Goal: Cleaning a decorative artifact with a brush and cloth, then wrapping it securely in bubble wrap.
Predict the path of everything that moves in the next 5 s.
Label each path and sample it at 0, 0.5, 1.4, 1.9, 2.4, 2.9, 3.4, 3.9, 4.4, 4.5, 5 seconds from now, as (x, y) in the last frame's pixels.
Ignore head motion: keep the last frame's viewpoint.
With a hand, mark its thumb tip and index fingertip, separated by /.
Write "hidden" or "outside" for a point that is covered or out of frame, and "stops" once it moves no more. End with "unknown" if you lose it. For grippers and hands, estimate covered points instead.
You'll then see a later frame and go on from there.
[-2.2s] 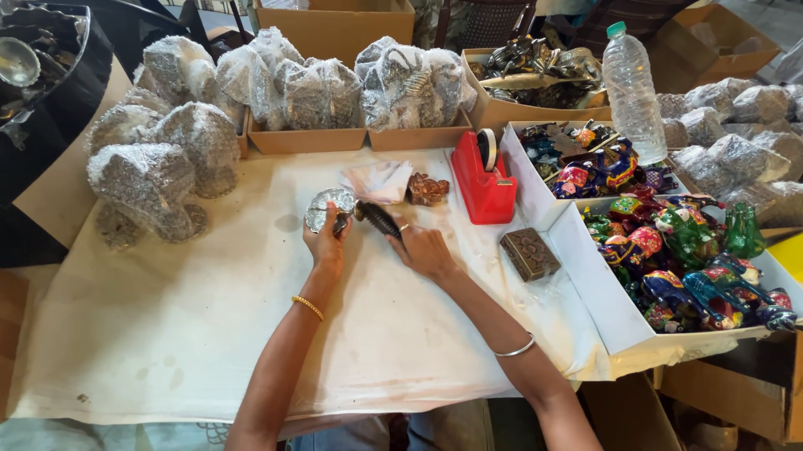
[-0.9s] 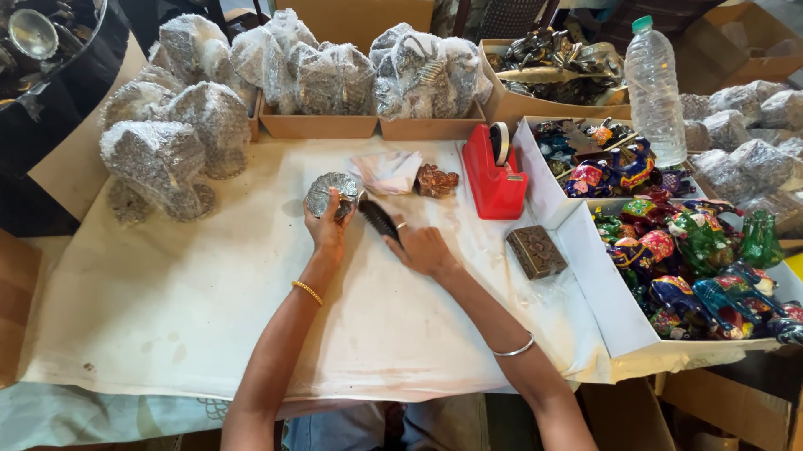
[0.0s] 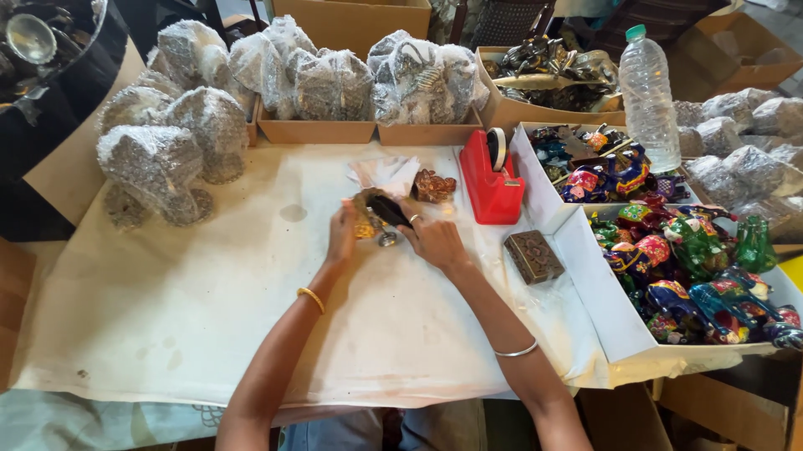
ornate round metal artifact: (371, 217) (380, 216) (376, 222) (385, 209) (378, 217) (396, 218) (376, 208) (386, 214) (391, 236) (386, 231) (396, 234)
black bristle brush: (388, 210) (395, 205) (382, 208) (375, 205) (389, 202) (467, 186) (469, 193) stops
pale pink cloth: (385, 174) (385, 174) (385, 174) (385, 174) (385, 174) (385, 174) (385, 174) (380, 174) (379, 204) (385, 203) (406, 219)
left hand: (345, 199)/(371, 199) (354, 204)/(383, 202) (363, 211)/(381, 203) (367, 215)/(374, 194) (404, 235)/(386, 197) (394, 225)/(393, 210) (371, 212)/(365, 198) (410, 237)/(375, 211) (390, 238)/(380, 212) (398, 236)/(381, 210) (400, 248)/(397, 208)
right hand: (399, 228)/(400, 195) (406, 221)/(406, 190) (387, 232)/(398, 194) (382, 232)/(394, 194) (394, 224)/(407, 187) (457, 190)/(497, 174) (435, 197)/(447, 183) (385, 188)/(388, 181) (396, 214)/(404, 201) (401, 216)/(409, 187) (410, 225)/(416, 205)

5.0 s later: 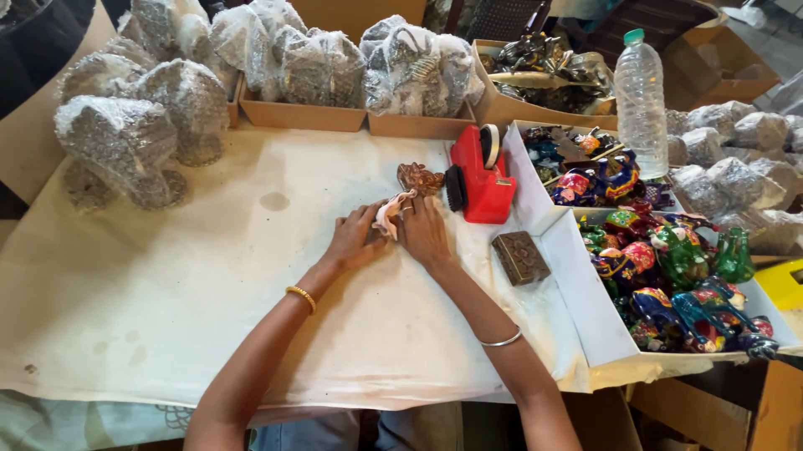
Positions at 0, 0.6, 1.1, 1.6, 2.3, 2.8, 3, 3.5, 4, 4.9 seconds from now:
ornate round metal artifact: (381, 227) (389, 201) (377, 212) (386, 204) (375, 229) (352, 216) (363, 238) (353, 217) (352, 219) (369, 229)
pale pink cloth: (393, 213) (429, 189) (391, 221) (394, 220) (393, 195) (385, 196) (386, 193) (378, 208) (378, 211) (387, 203)
left hand: (384, 242)/(383, 200) (380, 212)/(373, 197) (377, 210)/(374, 197) (376, 209)/(374, 191) (368, 209)/(371, 202) (341, 191)/(352, 191) (364, 202)/(371, 206) (337, 189)/(352, 188) (349, 192)/(363, 187) (352, 215)/(375, 208)
right hand: (395, 218)/(403, 198) (436, 193)/(441, 186) (396, 224)/(397, 208) (399, 222)/(401, 202) (386, 230)/(383, 202) (370, 259)/(372, 201) (369, 262)/(374, 206) (367, 261)/(371, 207) (368, 265)/(367, 212) (385, 253)/(390, 212)

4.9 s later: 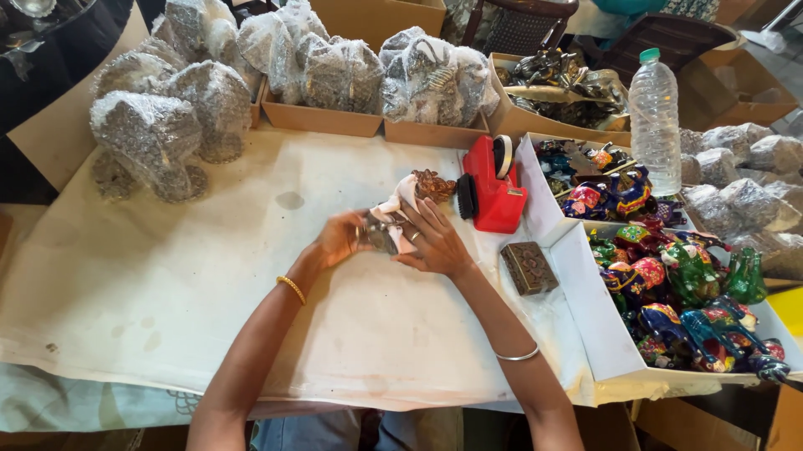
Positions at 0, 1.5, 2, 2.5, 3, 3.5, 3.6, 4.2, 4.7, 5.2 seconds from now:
ornate round metal artifact: (378, 233) (373, 224) (378, 215) (382, 243) (389, 234) (392, 242) (398, 239) stops
pale pink cloth: (398, 208) (398, 213) (388, 229) (389, 218) (411, 228) (391, 210) (401, 210) (432, 202) (416, 216) (409, 217)
left hand: (362, 219)/(385, 213) (371, 202)/(381, 208) (367, 200)/(378, 203) (373, 215)/(393, 214) (411, 261)/(410, 220) (403, 256)/(399, 218) (404, 254)/(406, 233) (405, 249)/(407, 223) (406, 249)/(402, 228) (401, 247)/(391, 227)
right hand: (393, 258)/(400, 217) (388, 234)/(391, 207) (384, 254)/(384, 237) (396, 238)/(385, 213) (405, 226)/(411, 210) (401, 230)/(396, 217) (411, 224)/(410, 210) (431, 222)/(423, 209) (425, 227)/(419, 202) (423, 223)/(422, 207)

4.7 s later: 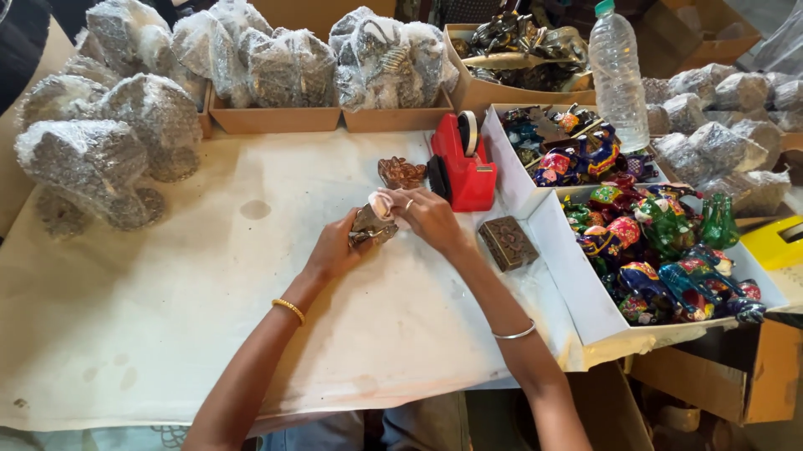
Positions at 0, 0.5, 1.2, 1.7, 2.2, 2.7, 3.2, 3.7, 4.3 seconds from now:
ornate round metal artifact: (371, 225) (370, 229) (368, 240) (371, 216) (370, 243) (375, 234) (388, 256) (374, 237) (382, 258)
pale pink cloth: (380, 204) (374, 206) (360, 222) (399, 214) (358, 202) (367, 189) (371, 239) (364, 199) (365, 237)
left hand: (376, 240)/(368, 218) (372, 237)/(360, 219) (366, 244)/(366, 235) (388, 244)/(352, 189) (378, 234)/(378, 207) (387, 255)/(387, 255) (395, 272)/(397, 247) (387, 253)/(388, 250) (391, 266)/(389, 247)
right hand: (392, 214)/(381, 189) (390, 209)/(387, 193) (382, 220)/(359, 205) (398, 209)/(395, 192) (368, 227)/(354, 206) (380, 215)/(367, 185) (379, 233)/(378, 218) (384, 212)/(377, 184) (375, 230)/(380, 222)

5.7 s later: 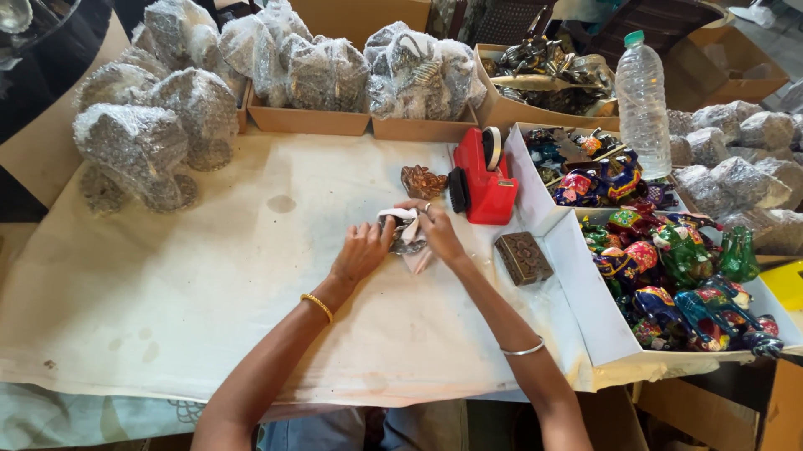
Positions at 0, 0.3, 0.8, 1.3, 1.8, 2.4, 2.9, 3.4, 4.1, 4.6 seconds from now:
ornate round metal artifact: (403, 237) (373, 237) (407, 235) (418, 234) (392, 233) (388, 231) (401, 222) (386, 218) (397, 235) (395, 240)
pale pink cloth: (409, 232) (380, 226) (421, 216) (444, 189) (407, 207) (399, 202) (423, 191) (394, 203) (393, 218) (399, 216)
left hand: (380, 236)/(385, 215) (364, 232)/(356, 205) (392, 245)/(387, 215) (410, 247)/(412, 250) (402, 237)/(403, 232) (399, 243)/(395, 226) (403, 241)/(393, 228) (400, 227)/(394, 226) (373, 211)/(387, 234) (374, 213)/(388, 234)
right hand: (416, 215)/(400, 208) (381, 235)/(393, 207) (415, 214)/(413, 199) (455, 181)/(461, 168) (418, 202)/(421, 185) (410, 220)/(398, 206) (427, 213)/(419, 206) (414, 231)/(403, 200) (407, 225)/(395, 206) (416, 223)/(396, 214)

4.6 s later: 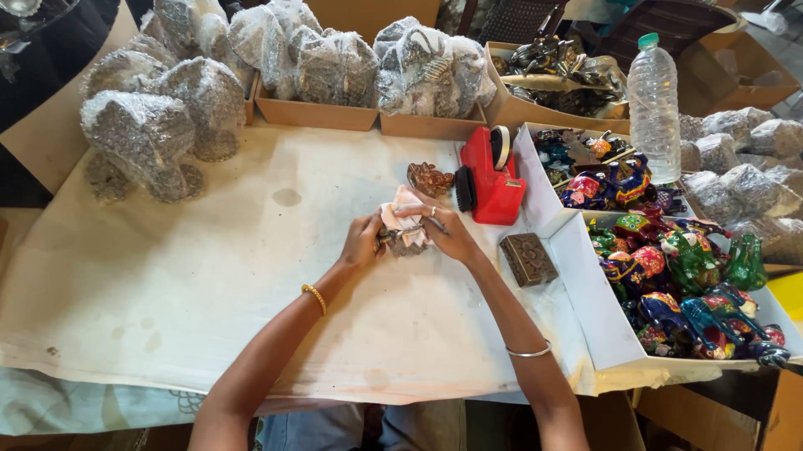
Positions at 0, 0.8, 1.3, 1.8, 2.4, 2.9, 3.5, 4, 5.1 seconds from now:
ornate round metal artifact: (399, 237) (388, 223) (389, 221) (417, 237) (398, 227) (395, 223) (383, 231) (340, 183) (368, 210)
pale pink cloth: (404, 213) (407, 210) (404, 212) (441, 201) (400, 227) (398, 226) (407, 207) (348, 195) (396, 204)
left hand: (379, 209)/(391, 231) (378, 206)/(390, 227) (382, 207)/(395, 225) (408, 230)/(416, 238) (388, 215)/(398, 231) (387, 212)/(392, 218) (376, 226)/(383, 222) (345, 200)/(343, 187) (382, 223)/(385, 219)
right hand: (421, 220)/(401, 211) (417, 218)/(406, 187) (412, 216)/(414, 179) (448, 200)/(444, 177) (396, 240)/(402, 219) (398, 194)/(402, 202) (416, 194)/(413, 199) (346, 221)/(361, 186) (399, 202)/(405, 198)

